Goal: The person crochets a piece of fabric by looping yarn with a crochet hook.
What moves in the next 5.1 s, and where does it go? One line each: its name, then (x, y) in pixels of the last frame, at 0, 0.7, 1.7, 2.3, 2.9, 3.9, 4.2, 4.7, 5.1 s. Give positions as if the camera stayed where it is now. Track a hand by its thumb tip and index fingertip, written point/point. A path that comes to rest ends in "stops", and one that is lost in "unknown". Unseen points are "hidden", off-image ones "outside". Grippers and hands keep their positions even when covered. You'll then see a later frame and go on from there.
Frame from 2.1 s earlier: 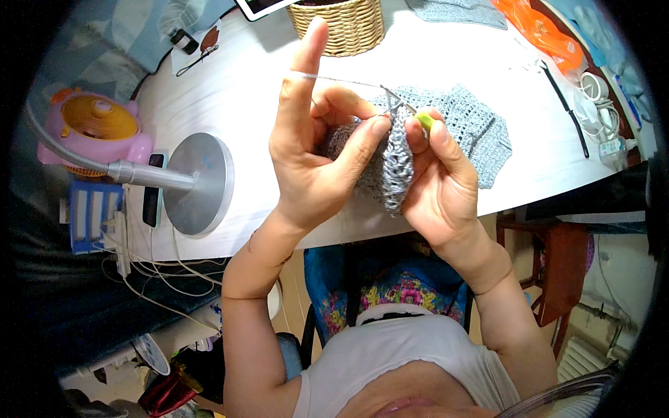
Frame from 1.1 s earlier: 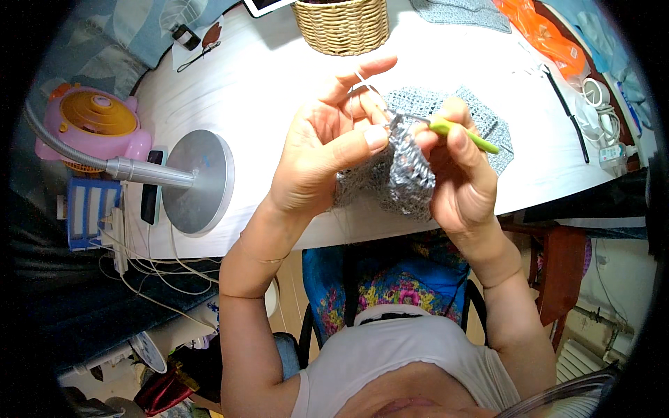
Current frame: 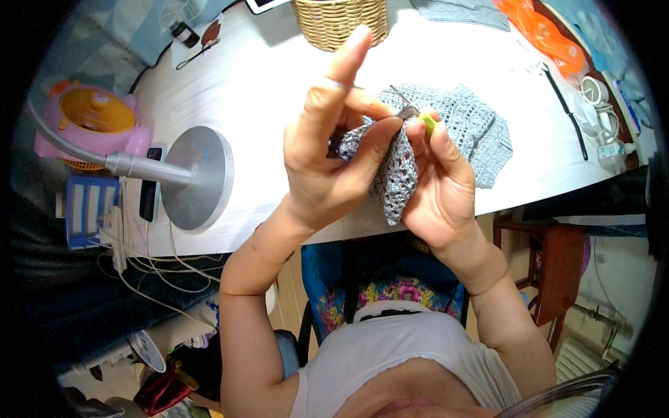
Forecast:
green-handled crochet hook: (424, 120) (454, 152) (443, 98) (450, 120) (463, 111) (468, 111) (475, 113) (480, 119) (468, 104)
grey crocheted fabric piece: (418, 149) (418, 146) (403, 158) (401, 158) (415, 157) (407, 156) stops
left hand: (393, 121)/(360, 41) (373, 133)/(389, 59) (364, 115)/(348, 36) (373, 122)/(339, 35) (400, 129)/(365, 47) (388, 124)/(351, 37) (386, 124)/(357, 41) (386, 126)/(356, 42) (397, 130)/(362, 45)
right hand: (450, 129)/(433, 118) (465, 163)/(459, 144) (453, 94)/(428, 87) (426, 125)/(432, 102) (479, 126)/(469, 100) (480, 116)/(464, 97) (484, 120)/(470, 99) (482, 122)/(476, 107) (470, 104)/(459, 98)

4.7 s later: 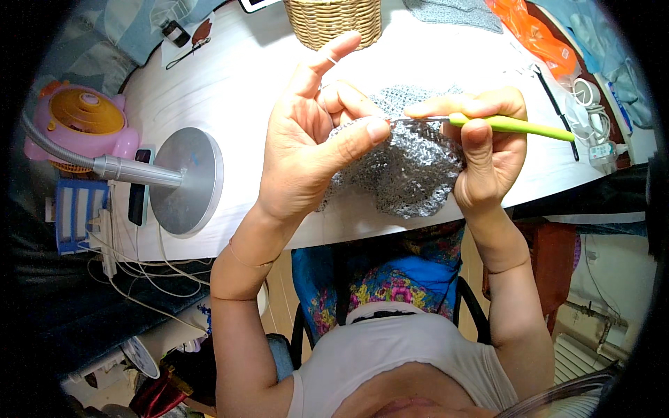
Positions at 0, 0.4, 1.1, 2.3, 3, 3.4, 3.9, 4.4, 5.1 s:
green-handled crochet hook: (479, 122) (466, 107) (451, 97) (465, 97) (479, 120) (467, 152) (451, 169) (440, 164) (469, 123)
left hand: (384, 128)/(353, 42) (395, 132)/(360, 45) (386, 131)/(366, 49) (387, 130)/(365, 50) (380, 120)/(350, 47) (378, 118)/(349, 46) (382, 117)/(330, 28) (384, 121)/(333, 31) (383, 130)/(351, 39)
right hand: (482, 126)/(474, 110) (468, 107)/(456, 100) (470, 84)/(445, 88) (471, 91)/(454, 92) (455, 125)/(459, 102) (412, 141)/(438, 118) (397, 140)/(425, 128) (403, 140)/(423, 135) (477, 130)/(460, 116)

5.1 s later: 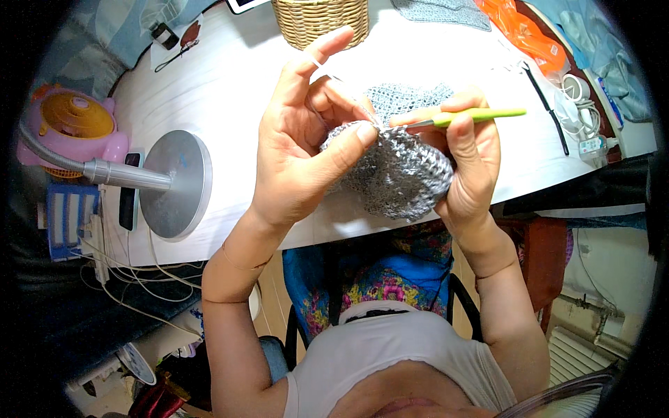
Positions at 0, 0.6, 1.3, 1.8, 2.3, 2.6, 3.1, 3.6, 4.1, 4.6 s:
green-handled crochet hook: (456, 118) (411, 123) (452, 165) (435, 128) (401, 136) (419, 132) (438, 160) (421, 154) (461, 108) (440, 96)
grey crocheted fabric piece: (395, 159) (404, 152) (396, 155) (397, 157) (397, 155) (400, 155) (396, 150) (396, 155) (409, 153) (391, 154)
left hand: (369, 126)/(337, 37) (366, 126)/(345, 55) (354, 137)/(383, 67) (377, 130)/(367, 61) (371, 127)/(354, 56) (382, 133)/(341, 36) (359, 138)/(376, 72) (386, 140)/(328, 36) (370, 130)/(321, 34) (349, 116)/(333, 41)
right hand: (464, 124)/(447, 112) (427, 129)/(409, 120) (447, 180)/(458, 153) (440, 128)/(435, 120) (421, 136)/(413, 130) (434, 138)/(421, 126) (446, 173)/(448, 153) (400, 155)/(414, 134) (482, 123)/(461, 96) (465, 91)/(435, 85)

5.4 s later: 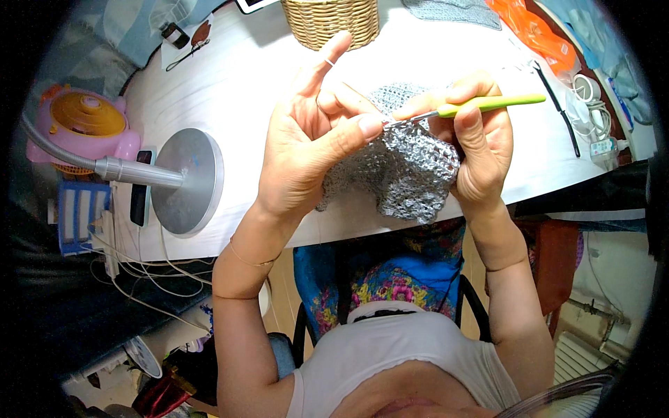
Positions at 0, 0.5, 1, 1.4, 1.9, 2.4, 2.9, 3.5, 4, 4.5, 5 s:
green-handled crochet hook: (463, 108) (459, 164) (450, 166) (463, 127) (410, 133) (457, 167) (440, 136) (415, 136) (443, 168) (435, 126) (450, 98)
grey crocheted fabric piece: (398, 156) (399, 151) (402, 151) (407, 159) (416, 155) (413, 154) (415, 155) (413, 152) (409, 155) stops
left hand: (378, 125)/(343, 47) (385, 132)/(369, 68) (381, 127)/(322, 35) (384, 129)/(346, 44) (378, 126)/(365, 79) (378, 142)/(372, 57) (385, 140)/(386, 74) (376, 131)/(378, 75) (369, 142)/(378, 65) (394, 142)/(357, 49) (376, 139)/(345, 42)
right hand: (468, 111)/(453, 101) (415, 157)/(434, 141) (408, 154)/(436, 134) (467, 127)/(454, 116) (428, 140)/(416, 134) (446, 175)/(462, 158) (450, 141)/(446, 134) (430, 142)/(419, 136) (441, 182)/(455, 160) (446, 121)/(431, 115) (451, 96)/(432, 87)

